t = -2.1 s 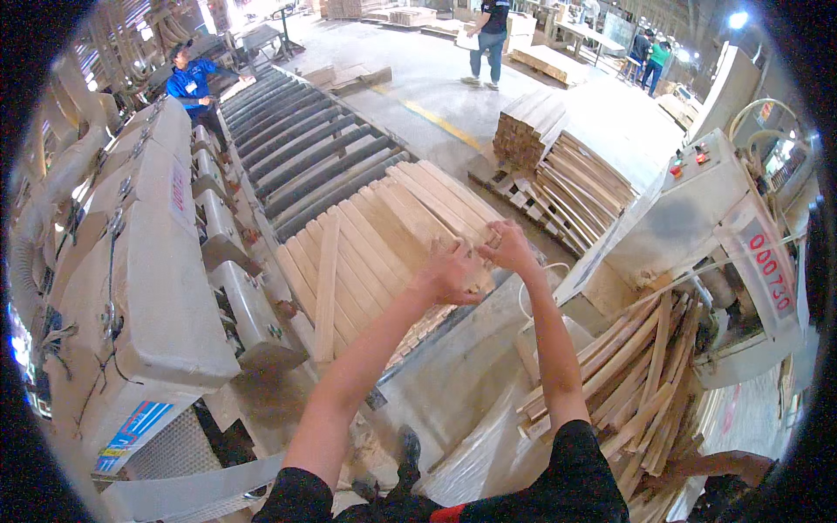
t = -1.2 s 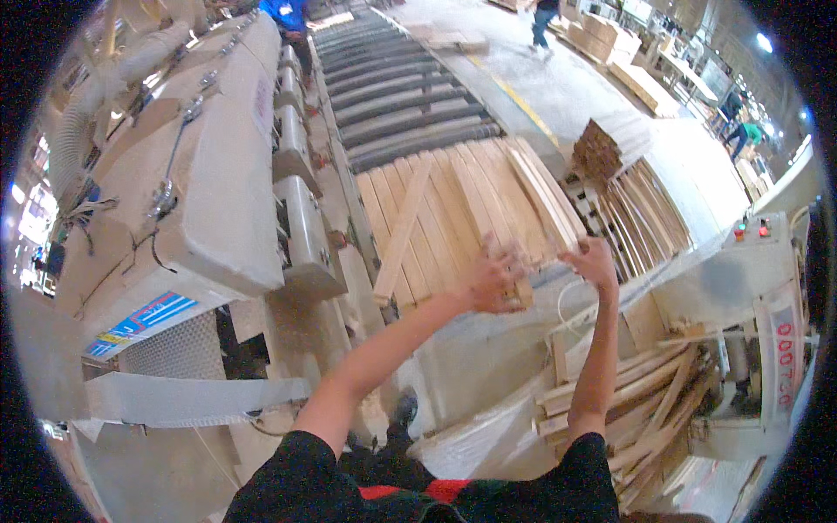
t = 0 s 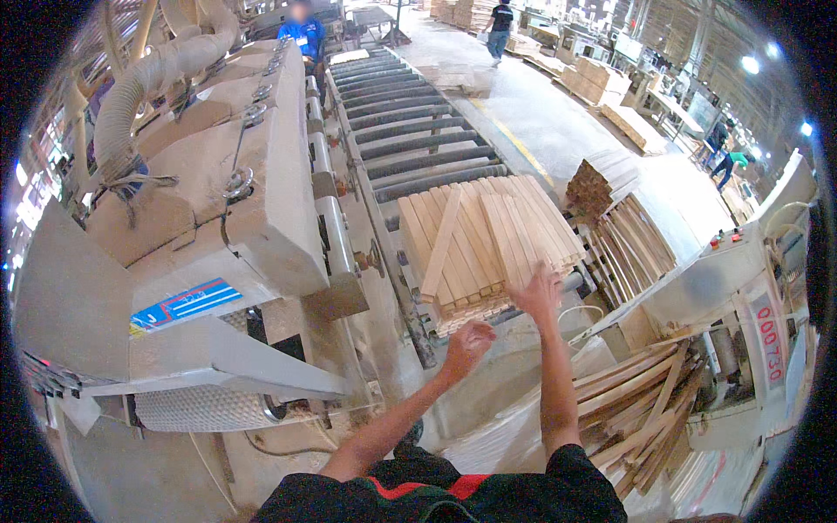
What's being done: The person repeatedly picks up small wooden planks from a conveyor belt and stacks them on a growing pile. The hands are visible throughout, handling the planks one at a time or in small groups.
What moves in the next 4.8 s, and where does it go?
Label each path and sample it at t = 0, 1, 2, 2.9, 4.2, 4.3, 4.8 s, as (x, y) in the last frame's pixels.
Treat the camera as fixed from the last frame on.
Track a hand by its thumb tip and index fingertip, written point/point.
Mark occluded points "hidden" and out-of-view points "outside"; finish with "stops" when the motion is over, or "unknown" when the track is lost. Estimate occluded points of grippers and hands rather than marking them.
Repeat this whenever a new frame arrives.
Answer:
bundle of short pale wooden planks: (514, 242) (293, 476) (219, 406) (214, 390) hidden hidden hidden
left hand: (488, 343)/(487, 327) (274, 455)/(322, 450) (215, 441)/(229, 430) (214, 436)/(234, 425) (357, 405)/(364, 404) stops
right hand: (507, 293)/(546, 261) (338, 520)/(360, 495) (249, 437)/(256, 416) (250, 433)/(256, 420) (527, 281)/(538, 243) stops

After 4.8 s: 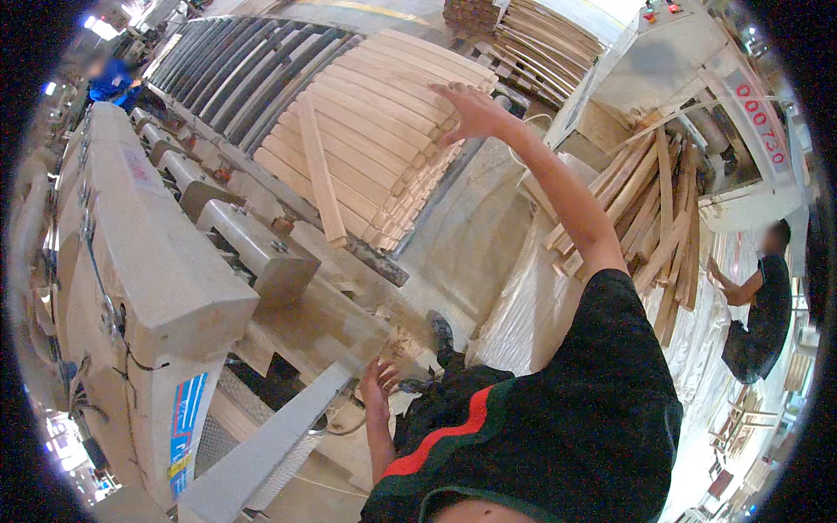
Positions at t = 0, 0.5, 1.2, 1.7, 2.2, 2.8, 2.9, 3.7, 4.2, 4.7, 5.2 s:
bundle of short pale wooden planks: (405, 86) (390, 87) (389, 82) (414, 88) (414, 88) (403, 87) (402, 87) (446, 407) (315, 473) (290, 458) (285, 443)
left hand: (374, 364)/(379, 358) (377, 365)/(381, 360) (385, 369)/(385, 362) (385, 370)/(384, 364) (389, 364)/(387, 356) (386, 359)/(386, 351) (393, 349)/(394, 338) (449, 432)/(443, 349) (292, 477)/(292, 446) (306, 474)/(311, 458) (319, 467)/(312, 456)
right hand: (444, 141)/(432, 86) (440, 132)/(432, 79) (440, 125)/(442, 69) (509, 106)/(518, 90) (487, 101)/(486, 102) (457, 141)/(451, 84) (456, 142)/(452, 87) (515, 467)/(508, 403) (378, 501)/(349, 469) (323, 479)/(314, 455) (330, 458)/(322, 440)

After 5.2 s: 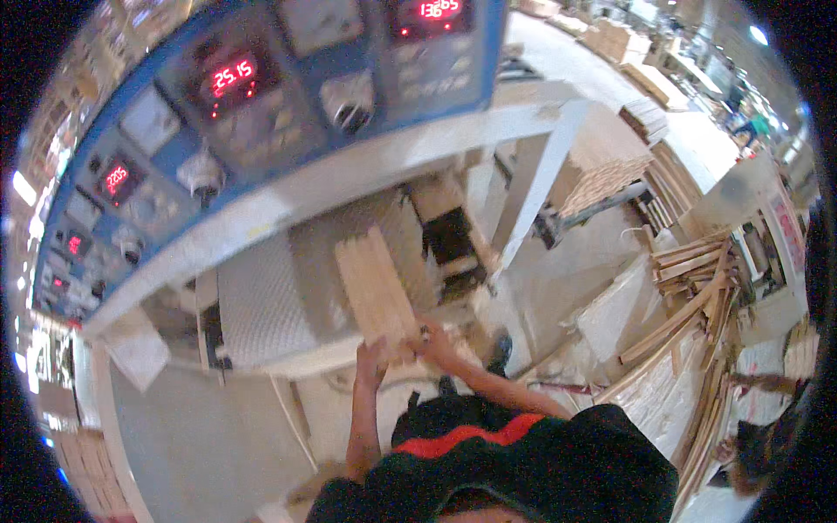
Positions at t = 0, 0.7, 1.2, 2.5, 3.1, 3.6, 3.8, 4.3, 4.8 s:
bundle of short pale wooden planks: (379, 293) (367, 289) (337, 266) (361, 255) (357, 253) (332, 248) (350, 234) stops
left hand: (387, 342)/(384, 331) (358, 340)/(358, 329) (328, 311)/(325, 299) (346, 298)/(349, 295) (339, 294)/(343, 293) (320, 303)/(318, 295) (338, 294)/(333, 286) (437, 351)/(435, 344) (433, 438)/(418, 424)
right hand: (406, 340)/(412, 319) (388, 337)/(392, 335) (346, 304)/(361, 304) (377, 303)/(381, 299) (370, 297)/(372, 299) (379, 319)/(377, 322) (423, 355)/(429, 346) (520, 367)/(519, 375) (509, 401)/(511, 410)

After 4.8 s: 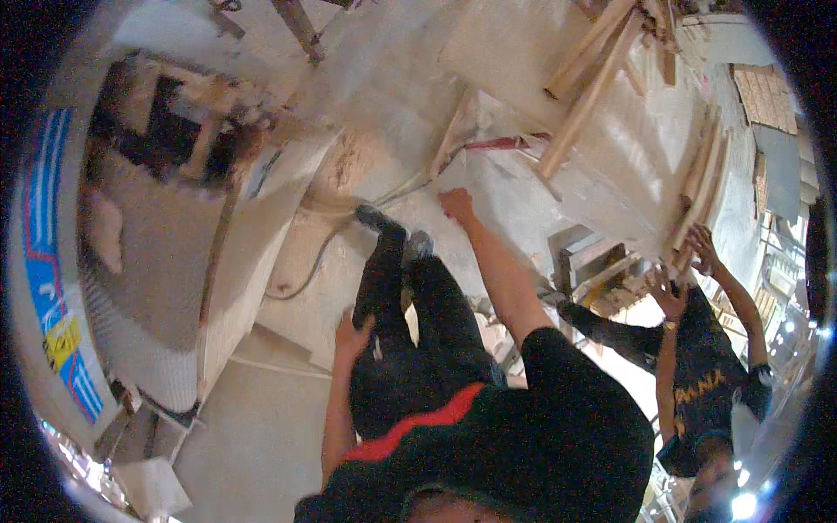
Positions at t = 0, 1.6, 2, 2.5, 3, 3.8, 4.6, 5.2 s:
long curved wooden slat: hidden (632, 368) (685, 337) hidden hidden hidden hidden hidden
left hand: (374, 318)/(351, 308) (372, 273)/(362, 263) (395, 247)/(383, 230) (379, 120)/(385, 117) outside outside outside/(302, 4) outside
right hand: (437, 200)/(447, 207) (533, 406)/(533, 403) (610, 369)/(603, 364) (510, 58)/(514, 67) unknown

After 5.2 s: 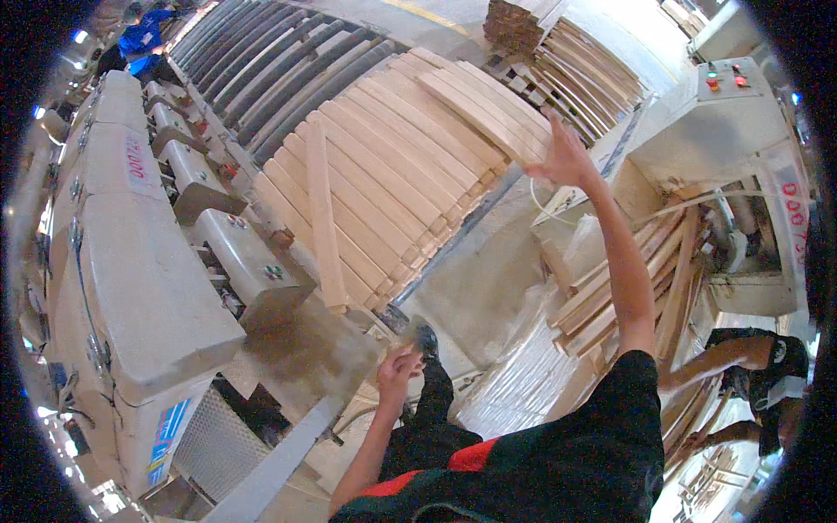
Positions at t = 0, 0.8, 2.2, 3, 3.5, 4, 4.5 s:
bundle of short pale wooden planks: (487, 112) outside (257, 474) (240, 459) (233, 456) (229, 449) (229, 449)
left hand: (413, 355)/(412, 348) outside/(423, 471) (282, 479)/(283, 468) (265, 463)/(267, 449) (257, 473)/(265, 460) (329, 458)/(336, 449) (346, 438)/(344, 428)
right hand: (532, 168)/(547, 110) outside/(466, 502) (296, 481)/(288, 461) (276, 470)/(264, 451) (275, 462)/(270, 445) (412, 404)/(418, 390) (478, 200)/(494, 152)

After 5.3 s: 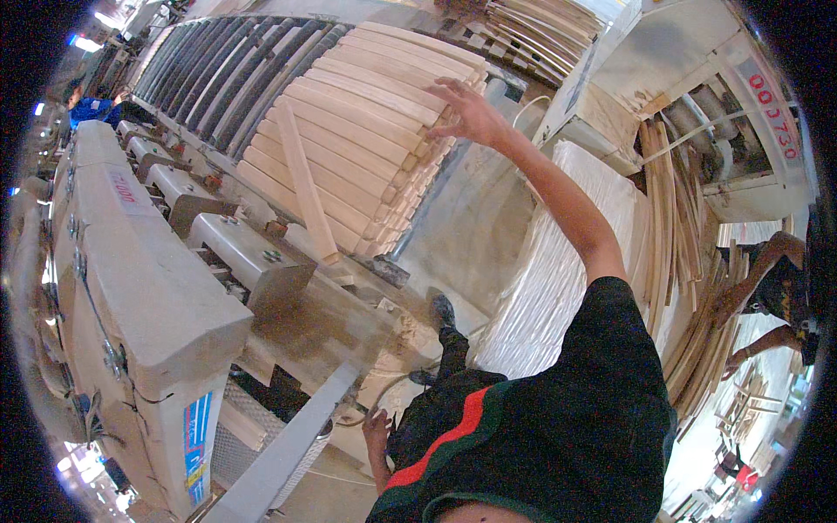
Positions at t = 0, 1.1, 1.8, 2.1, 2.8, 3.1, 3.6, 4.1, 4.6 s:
bundle of short pale wooden planks: (379, 92) (378, 95) (427, 88) (504, 241) (319, 500) (282, 468) (250, 444) (262, 455) (262, 455)
left hand: (383, 411)/(377, 406) (391, 415)/(385, 412) (408, 372)/(399, 358) (437, 344)/(427, 305) (308, 495)/(309, 463) (306, 479)/(307, 462) (305, 474)/(311, 453) (336, 453)/(348, 442) (382, 404)/(388, 390)
right hand: (432, 131)/(427, 86) (434, 133)/(433, 85) (475, 138)/(476, 104) (558, 309)/(537, 275) (380, 514)/(357, 486) (313, 480)/(305, 456) (274, 457)/(264, 434) (348, 471)/(344, 461) (484, 136)/(494, 125)

